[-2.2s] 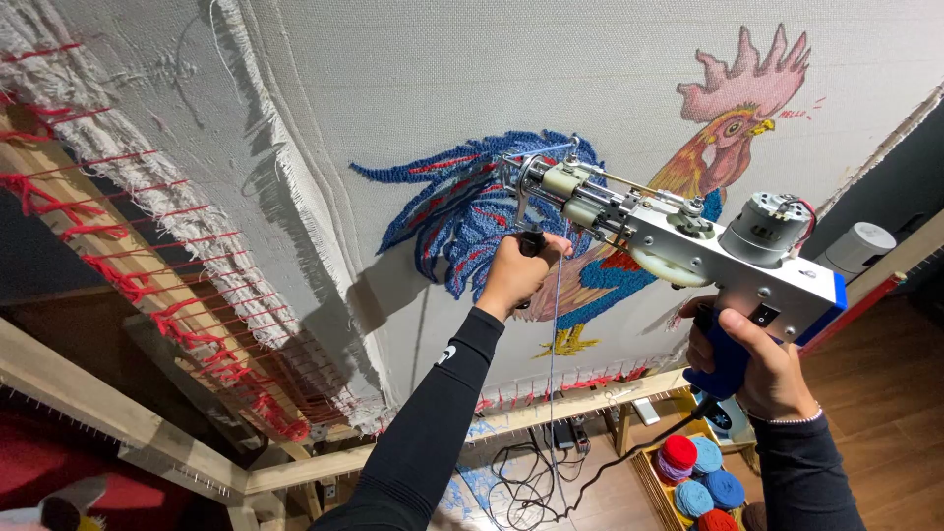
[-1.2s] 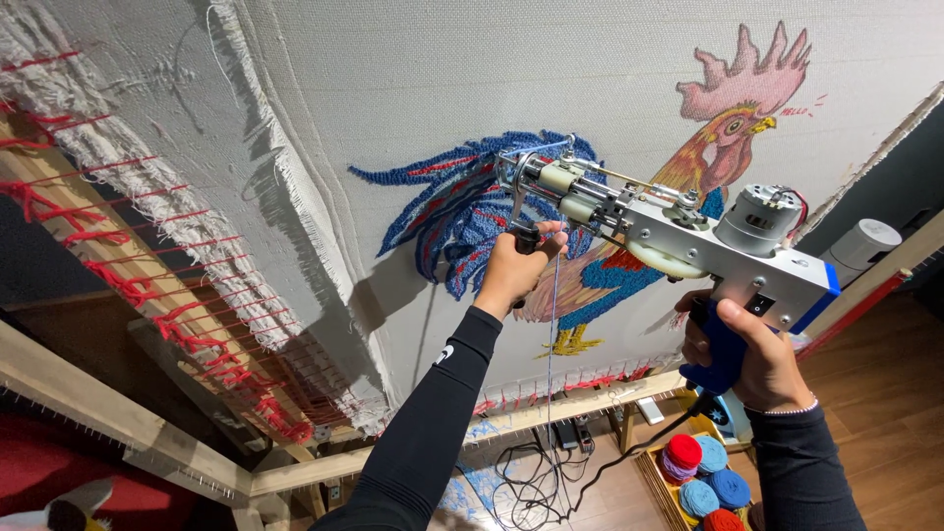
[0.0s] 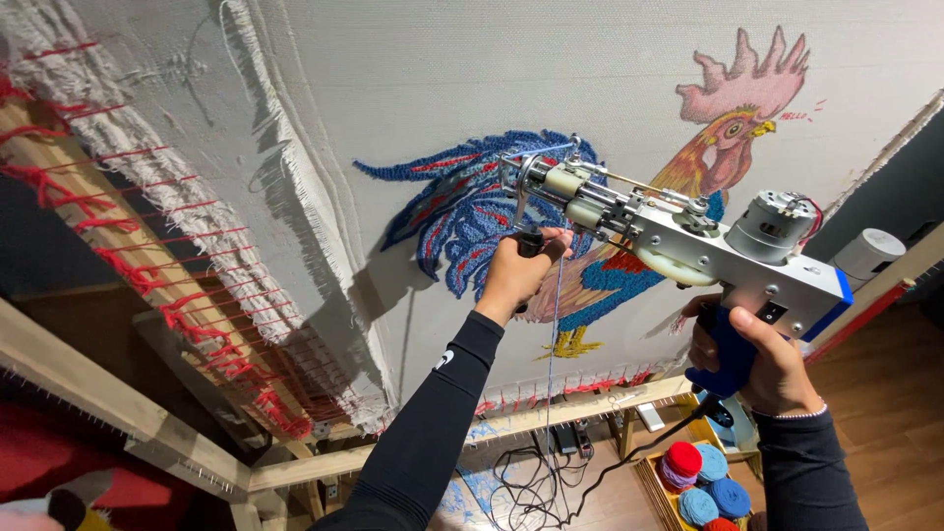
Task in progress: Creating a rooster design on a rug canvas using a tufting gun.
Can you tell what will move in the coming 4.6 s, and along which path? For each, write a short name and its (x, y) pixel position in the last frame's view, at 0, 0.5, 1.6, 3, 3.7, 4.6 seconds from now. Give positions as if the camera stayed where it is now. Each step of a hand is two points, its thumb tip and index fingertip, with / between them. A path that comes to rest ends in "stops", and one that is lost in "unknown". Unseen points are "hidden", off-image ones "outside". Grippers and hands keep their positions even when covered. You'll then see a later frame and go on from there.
silver and blue tufting gun: (693, 251) (696, 252) (690, 248) (644, 214) (615, 247) (608, 252)
left hand: (566, 240)/(567, 238) (569, 239)/(566, 243) (563, 245)/(563, 248) (547, 202)/(554, 208) (531, 206)/(534, 205) (529, 208)/(519, 236)
right hand: (740, 314)/(692, 312) (744, 314)/(692, 314) (739, 309)/(687, 313) (660, 291)/(673, 277) (711, 279)/(683, 239) (696, 284)/(673, 244)

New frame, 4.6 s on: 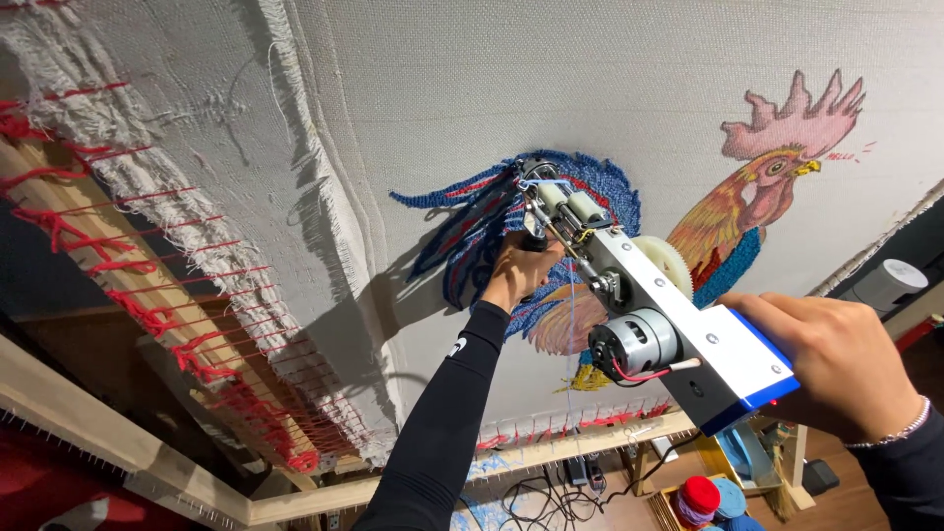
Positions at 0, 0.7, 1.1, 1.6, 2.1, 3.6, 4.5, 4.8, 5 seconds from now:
silver and blue tufting gun: (649, 295) (644, 298) (644, 300) (741, 295) (787, 298) (734, 280) (651, 266) (648, 275) (653, 276)
left hand: (562, 242)/(549, 269) (560, 238)/(560, 258) (553, 251)/(554, 260) (566, 257)/(581, 268) (650, 279)/(641, 279) (596, 281)/(596, 292) (574, 237)/(568, 247) (574, 238)/(570, 242) (571, 238)/(566, 234)
right hand: (752, 340)/(726, 296) (763, 345)/(726, 292) (766, 356)/(727, 289) (791, 398)/(781, 338) (862, 390)/(799, 351) (802, 348)/(738, 330) (697, 356)/(724, 312) (738, 368)/(738, 292) (741, 370)/(739, 285)

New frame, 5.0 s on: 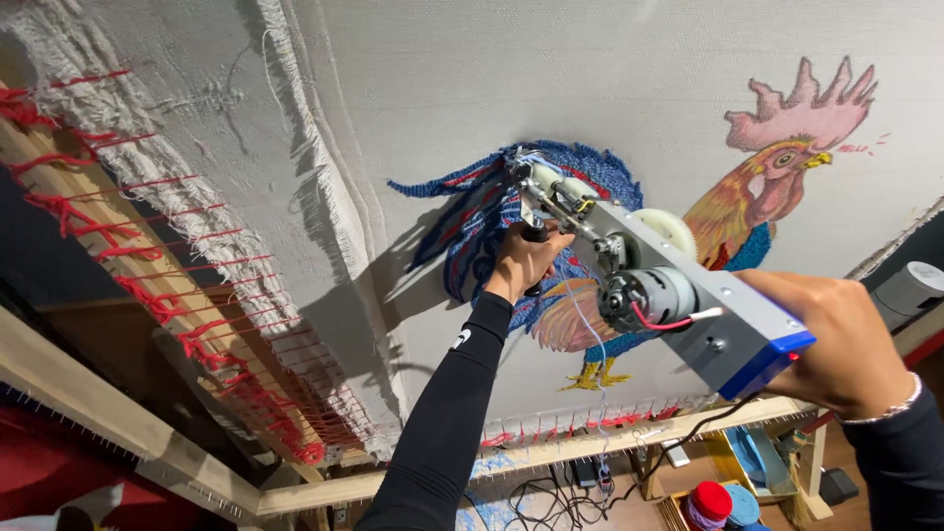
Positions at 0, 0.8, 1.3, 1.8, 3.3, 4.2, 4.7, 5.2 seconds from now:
silver and blue tufting gun: (649, 271) (640, 277) (625, 285) (618, 290) (783, 284) (760, 297) (737, 296) (707, 294)
left hand: (569, 234)/(565, 230) (561, 233)/(560, 245) (543, 243)/(543, 241) (528, 247)/(529, 256) (517, 184)/(505, 181) (524, 200)/(513, 189) (557, 260)/(549, 241) (577, 286)/(577, 270)
right hand: (734, 365)/(733, 279) (740, 351)/(723, 274) (741, 314)/(702, 269) (725, 337)/(692, 285) (866, 380)/(773, 354) (834, 385)/(746, 354) (815, 382)/(732, 352) (784, 371)/(703, 343)

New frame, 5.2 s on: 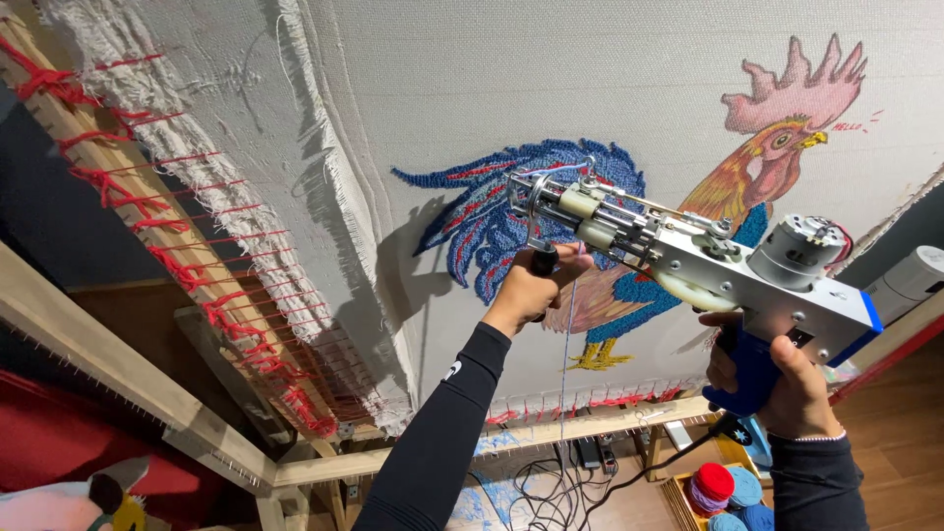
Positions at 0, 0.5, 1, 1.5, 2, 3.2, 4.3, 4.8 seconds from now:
silver and blue tufting gun: (711, 271) (710, 265) (713, 260) (704, 254) (706, 252) (628, 260) (616, 272) (610, 272)
left hand: (583, 267)/(582, 252) (581, 268)/(583, 273) (577, 276)/(571, 286) (582, 258)/(583, 259) (581, 250)/(584, 253) (552, 214)/(548, 237) (534, 226)/(531, 243) (533, 221)/(524, 246)
right hand: (786, 343)/(707, 321) (785, 329)/(712, 321) (792, 324)/(710, 320) (788, 317)/(711, 313) (787, 312)/(709, 311) (731, 289)/(703, 242) (709, 326)/(685, 264) (687, 335)/(677, 278)

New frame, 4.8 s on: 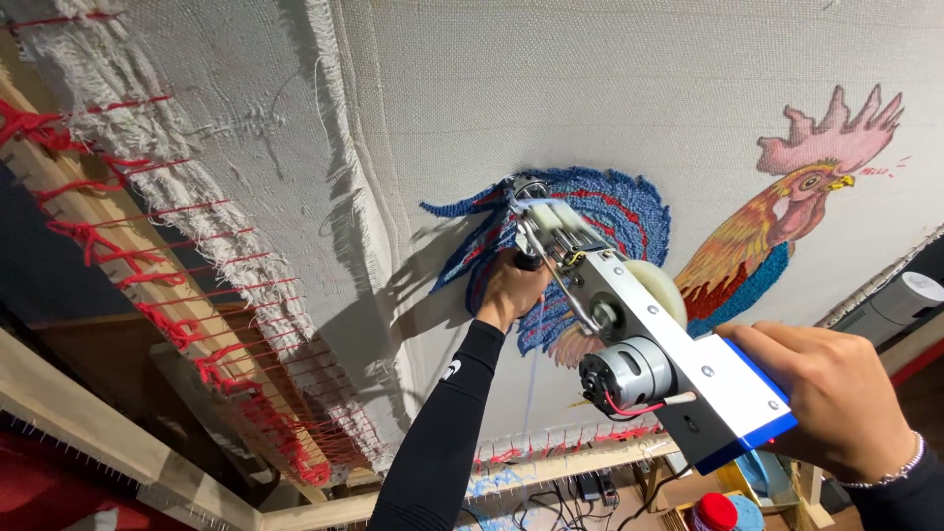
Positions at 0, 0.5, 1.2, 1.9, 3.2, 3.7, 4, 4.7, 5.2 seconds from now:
silver and blue tufting gun: (643, 319) (645, 319) (762, 314) (775, 316) (800, 330) (797, 330) (797, 329) (767, 336) (748, 321)
left hand: (556, 259)/(545, 284) (549, 262)/(544, 282) (626, 299)/(629, 298) (631, 299)/(627, 309) (540, 214)/(533, 216) (546, 218)/(527, 198) (540, 218)/(526, 192) (632, 333)/(624, 296) (613, 311)/(604, 313)
right hand: (735, 394)/(723, 334) (735, 384)/(716, 324) (812, 412)/(812, 369) (827, 414)/(817, 381) (868, 423)/(801, 386) (868, 430)/(790, 387) (869, 430)/(786, 388) (837, 424)/(757, 387) (825, 406)/(743, 374)

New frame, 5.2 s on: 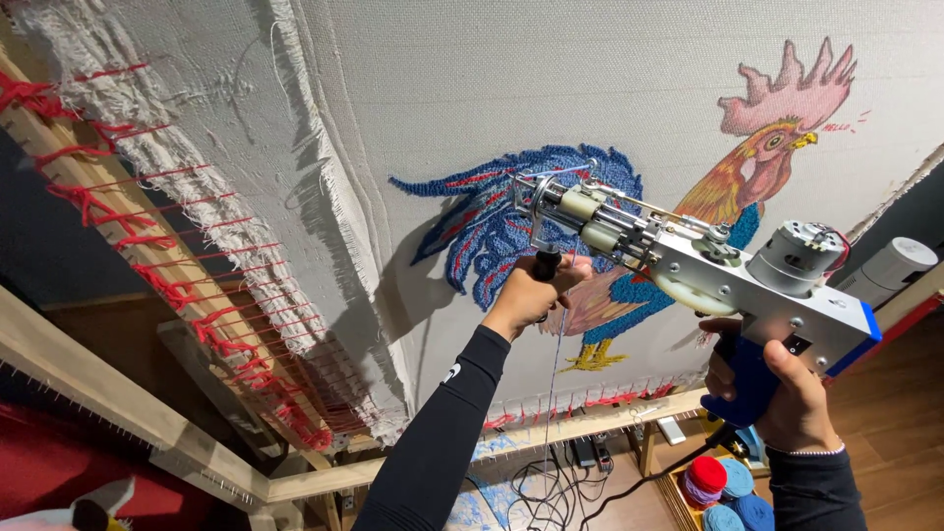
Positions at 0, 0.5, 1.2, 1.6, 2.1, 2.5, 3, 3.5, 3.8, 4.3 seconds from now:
silver and blue tufting gun: (708, 274) (731, 275) (739, 280) (725, 279) (717, 276) (709, 273) (708, 269) stops
left hand: (583, 272)/(576, 276) (511, 183)/(500, 174) (513, 202)/(506, 205) (582, 265)/(566, 237) (584, 268)/(585, 272) (576, 279)/(577, 281) (588, 270)/(574, 269) stops
right hand: (775, 348)/(706, 327) (801, 348)/(732, 326) (812, 355)/(740, 334) (800, 355)/(735, 322) (789, 349)/(714, 330) (780, 342)/(710, 325) (777, 336)/(708, 324) (779, 334)/(711, 320) (778, 333)/(713, 316) (775, 328)/(720, 310)

